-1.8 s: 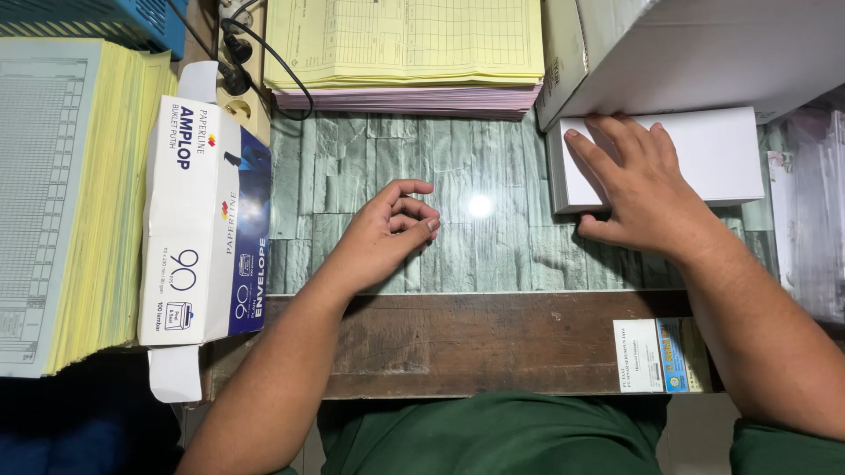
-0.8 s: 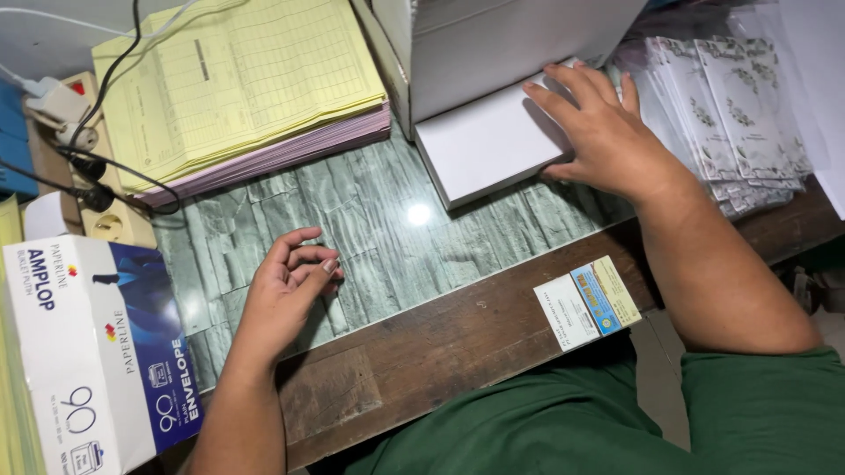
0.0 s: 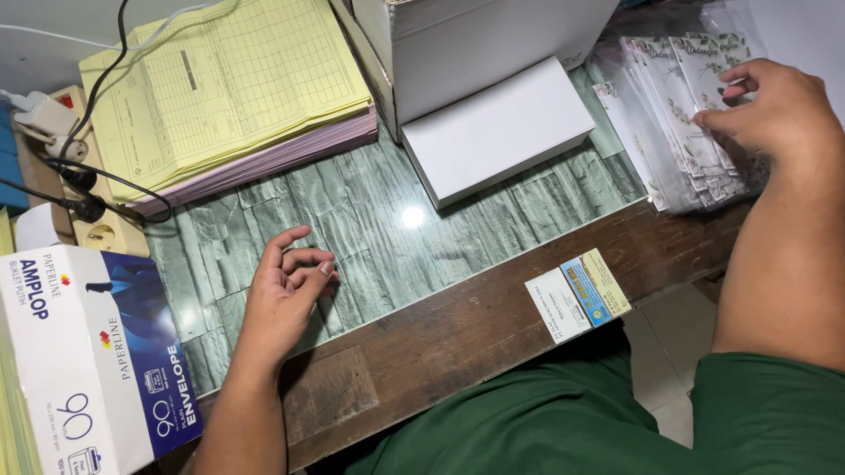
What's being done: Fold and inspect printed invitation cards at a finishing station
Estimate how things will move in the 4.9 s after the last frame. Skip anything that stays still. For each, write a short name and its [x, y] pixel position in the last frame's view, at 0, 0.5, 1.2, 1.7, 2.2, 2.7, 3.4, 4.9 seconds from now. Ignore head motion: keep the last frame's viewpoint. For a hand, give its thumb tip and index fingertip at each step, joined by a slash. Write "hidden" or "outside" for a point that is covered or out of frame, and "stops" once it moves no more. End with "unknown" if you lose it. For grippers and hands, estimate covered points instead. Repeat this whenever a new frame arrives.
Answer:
floral folded invitation card: [720, 92] [701, 138] [407, 263] [404, 275] [394, 292] [389, 292] [364, 275] [270, 204]
clear plastic card sleeve: [718, 84] [694, 126] [364, 271] [360, 282] [373, 294] [371, 294] [354, 284] [318, 303]
left hand: [323, 266]/[311, 231] [336, 282]/[326, 247] [272, 258]/[274, 238] [293, 289]/[281, 271] [313, 297]/[318, 289] [311, 292]/[317, 290] [280, 288]/[272, 288] [189, 265]/[187, 251]
right hand: [695, 119]/[722, 84] [756, 150]/[767, 101] [436, 243]/[411, 218] [433, 243]/[413, 224] [429, 255]/[409, 235] [429, 258]/[408, 235] [450, 257]/[428, 227] [440, 273]/[422, 256]

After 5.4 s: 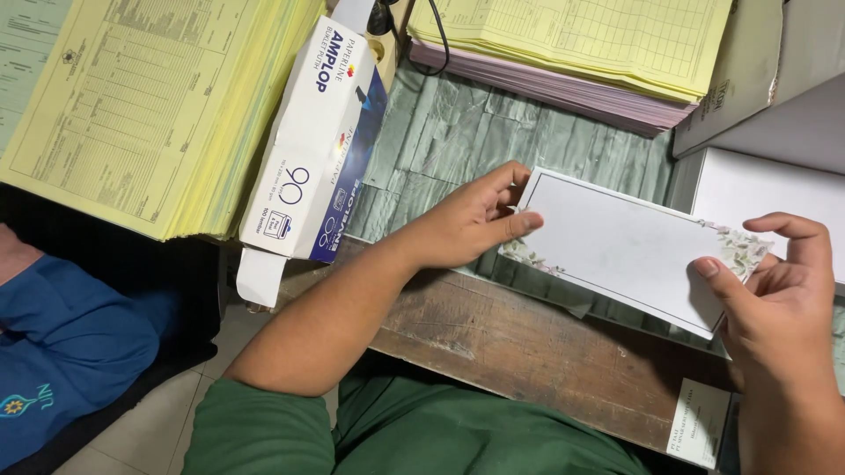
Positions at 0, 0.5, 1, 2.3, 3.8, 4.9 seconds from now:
floral folded invitation card: [634, 251] [717, 203] [711, 209] [711, 202] [591, 204] [548, 186]
clear plastic card sleeve: [528, 244] [513, 179] [481, 156] [462, 152] hidden hidden
left hand: [536, 221]/[534, 198] [535, 244]/[539, 173] [528, 212]/[513, 147] [532, 210]/[498, 147] [577, 259]/[583, 216] [595, 225]/[573, 183]
right hand: [702, 260]/[755, 231] [808, 245]/[815, 227] [802, 245]/[836, 218] [798, 242]/[813, 227] [575, 329]/[639, 202] [610, 373]/[614, 238]

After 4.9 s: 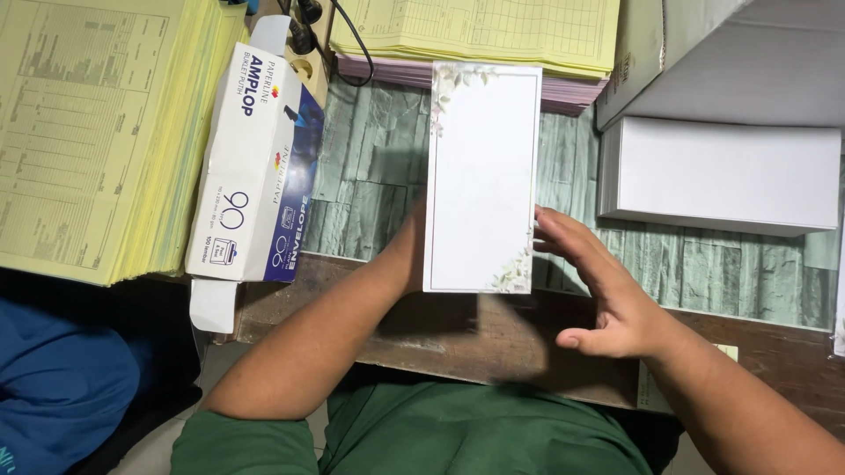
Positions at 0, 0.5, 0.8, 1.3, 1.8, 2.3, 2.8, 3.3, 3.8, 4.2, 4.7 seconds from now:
floral folded invitation card: [483, 178] [523, 198] [495, 241] [476, 261] [476, 261] [476, 261] [485, 266] [500, 268] stops
left hand: [524, 208]/[499, 172] [531, 309]/[513, 271] [482, 352]/[499, 283] [461, 398]/[410, 349] [341, 397]/[273, 334] [401, 385]/[435, 429] [477, 340]/[498, 272] [503, 296]/[510, 246] [498, 339]/[506, 211] [499, 345]/[503, 210] [495, 353]/[503, 212]
right hand: [559, 344]/[546, 218] [549, 278]/[564, 238] [550, 321]/[527, 300] [556, 373]/[600, 292] [725, 448]/[810, 412] [703, 393]/[661, 385] [580, 328]/[559, 287] [526, 292]/[519, 255] [514, 305]/[501, 283] [507, 296]/[497, 267] [517, 288]/[503, 262]

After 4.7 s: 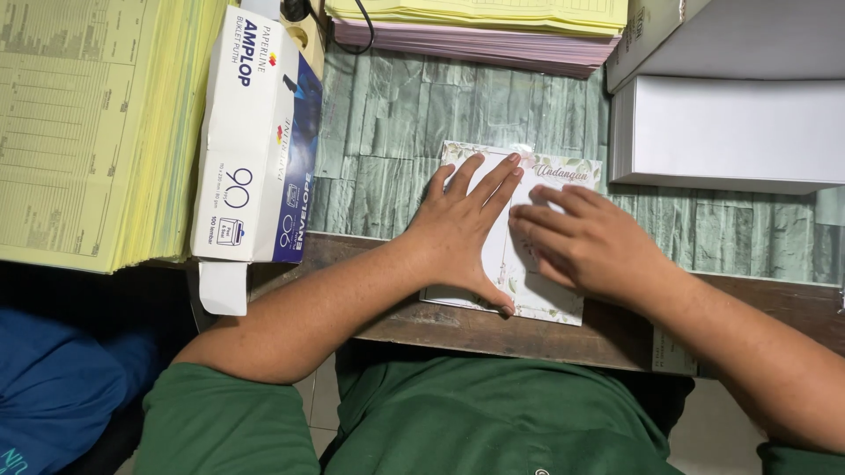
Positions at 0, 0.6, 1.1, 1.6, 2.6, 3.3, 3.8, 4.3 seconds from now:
left hand: [513, 319]/[515, 174] [512, 320]/[520, 168] [512, 319]/[511, 166] [510, 314]/[520, 175] [505, 324]/[524, 177] [514, 331]/[520, 175] [524, 252]/[492, 130] [498, 214]/[481, 145]
right hand: [533, 252]/[517, 226] [527, 297]/[506, 256] [532, 263]/[513, 215] [526, 283]/[510, 246] [521, 333]/[502, 305] [545, 214]/[527, 187] [541, 216]/[521, 183] [550, 201]/[537, 157]

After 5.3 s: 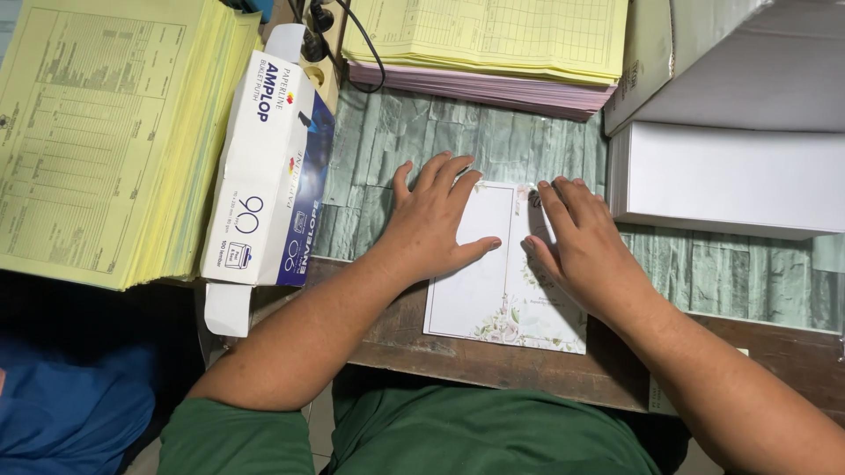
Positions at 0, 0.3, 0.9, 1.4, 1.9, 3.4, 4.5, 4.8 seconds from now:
floral folded invitation card: [508, 264] [508, 261] [508, 261] [507, 261] [505, 261] [518, 258] [557, 219] [528, 217]
left hand: [498, 242]/[477, 178] [498, 239]/[476, 170] [500, 236]/[463, 170] [485, 236]/[452, 201] [484, 234]/[459, 197] [487, 224]/[452, 144] [430, 273]/[425, 221] [390, 269]/[384, 215]
right hand: [526, 238]/[536, 186] [536, 227]/[540, 182] [528, 236]/[537, 186] [523, 213]/[523, 173] [514, 220]/[518, 189] [557, 207]/[563, 201] [626, 172]/[603, 136] [571, 156]/[550, 121]

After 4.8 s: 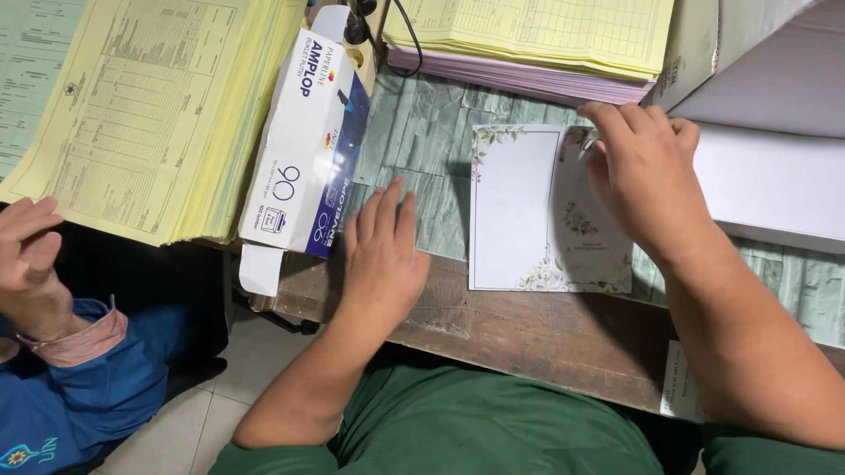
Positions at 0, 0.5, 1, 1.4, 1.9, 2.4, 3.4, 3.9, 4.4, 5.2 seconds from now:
floral folded invitation card: [552, 208] [536, 201] [547, 182] stops
clear plastic card sleeve: [412, 158] [408, 161] [411, 182] [437, 205] [392, 180] [361, 177] [352, 175] [347, 163] stops
left hand: [413, 249]/[411, 196] [432, 259]/[423, 212] [428, 248]/[432, 239] [429, 254]/[419, 234] [447, 282]/[418, 214] [442, 264]/[402, 203] [441, 267]/[411, 207] [503, 297]/[504, 228] [529, 261]/[538, 210] [543, 260]/[555, 210]
right hand: [601, 149]/[583, 113] [569, 158]/[565, 111] [546, 276]/[532, 239] [555, 263]/[544, 231] [547, 260]/[546, 225] [552, 268]/[541, 230] [536, 259]/[529, 220] [533, 264]/[529, 220] [533, 267]/[532, 221] outside

